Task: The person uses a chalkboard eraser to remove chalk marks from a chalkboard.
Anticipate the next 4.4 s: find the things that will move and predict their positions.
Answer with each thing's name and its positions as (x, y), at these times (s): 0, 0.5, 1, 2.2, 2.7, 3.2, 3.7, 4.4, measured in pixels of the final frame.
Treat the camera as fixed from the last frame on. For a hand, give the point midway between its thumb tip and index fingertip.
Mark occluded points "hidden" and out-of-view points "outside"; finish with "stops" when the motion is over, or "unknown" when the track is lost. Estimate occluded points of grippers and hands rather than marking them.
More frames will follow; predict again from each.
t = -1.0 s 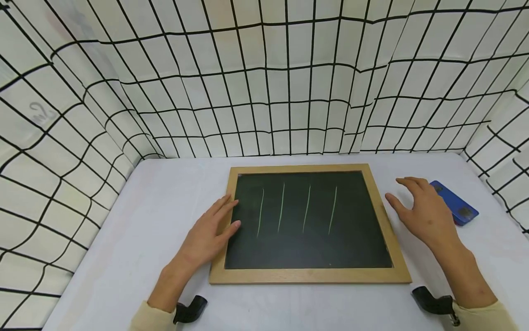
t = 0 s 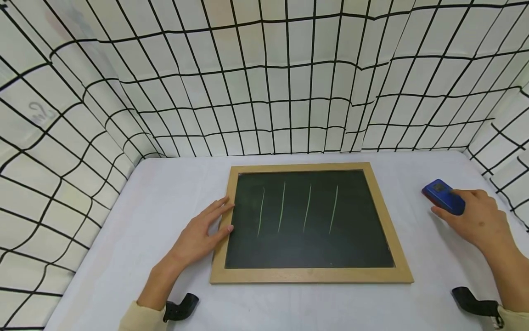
blue chalkboard eraser: (450, 200) (451, 200) (451, 199) (404, 188) (383, 187) (370, 185) (361, 185) (351, 182)
right hand: (434, 199) (440, 200) (440, 199) (391, 190) (369, 189) (358, 187) (349, 186) (340, 181)

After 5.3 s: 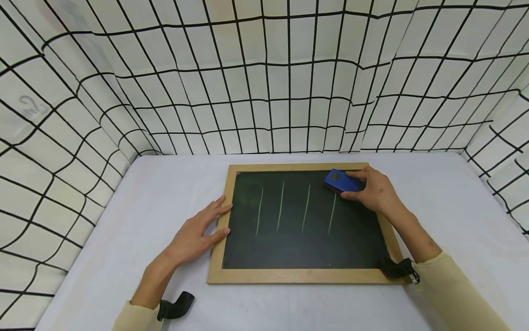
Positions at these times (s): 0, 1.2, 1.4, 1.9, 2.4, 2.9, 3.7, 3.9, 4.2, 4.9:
blue chalkboard eraser: (345, 183) (341, 206) (341, 215) (341, 242) (341, 253) (342, 252) (336, 215) (336, 205) (337, 194) (338, 179)
right hand: (333, 183) (326, 207) (326, 216) (326, 241) (325, 253) (326, 251) (323, 214) (324, 205) (324, 193) (326, 178)

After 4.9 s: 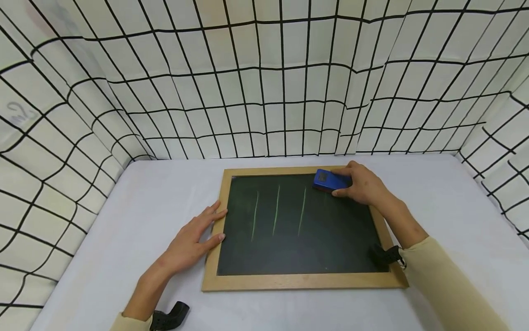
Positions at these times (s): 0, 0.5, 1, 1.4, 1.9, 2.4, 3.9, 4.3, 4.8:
blue chalkboard eraser: (334, 182) (334, 182) (332, 182) (322, 181) (318, 184) (311, 198) (313, 257) (312, 247) (310, 225)
right hand: (322, 181) (322, 182) (321, 181) (311, 181) (307, 184) (299, 198) (300, 257) (299, 247) (298, 225)

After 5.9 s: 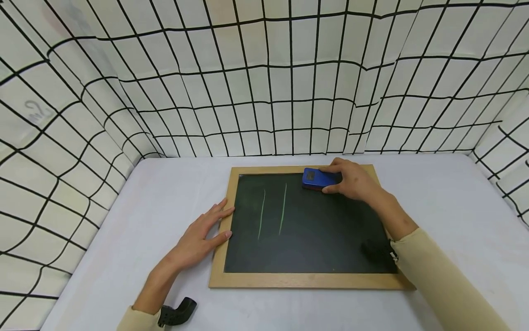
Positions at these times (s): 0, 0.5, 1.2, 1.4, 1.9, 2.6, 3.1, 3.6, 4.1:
blue chalkboard eraser: (322, 180) (322, 181) (308, 179) (301, 182) (292, 182) (290, 195) (288, 215) (291, 237) (293, 252)
right hand: (311, 179) (311, 179) (299, 179) (291, 180) (282, 182) (279, 195) (277, 213) (280, 236) (282, 251)

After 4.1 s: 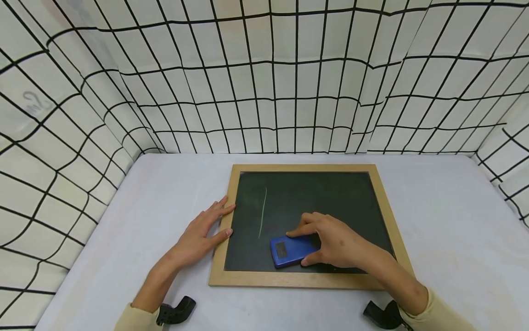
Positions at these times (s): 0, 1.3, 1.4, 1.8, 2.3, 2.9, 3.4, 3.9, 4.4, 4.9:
blue chalkboard eraser: (294, 251) (292, 193) (293, 188) (294, 181) (294, 180) (294, 181) (280, 182) (277, 181) (270, 191) (264, 220)
right hand: (284, 251) (282, 193) (282, 189) (284, 181) (284, 180) (283, 180) (270, 181) (268, 182) (260, 191) (253, 221)

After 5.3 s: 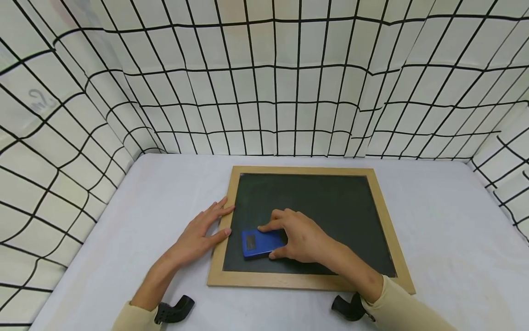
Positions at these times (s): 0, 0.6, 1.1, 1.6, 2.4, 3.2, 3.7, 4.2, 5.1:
blue chalkboard eraser: (264, 243) (266, 255) (262, 248) (255, 217) (262, 181) (295, 175) (345, 176) (394, 193) (435, 216)
right hand: (253, 244) (254, 255) (251, 247) (244, 217) (252, 180) (284, 175) (334, 177) (381, 194) (421, 212)

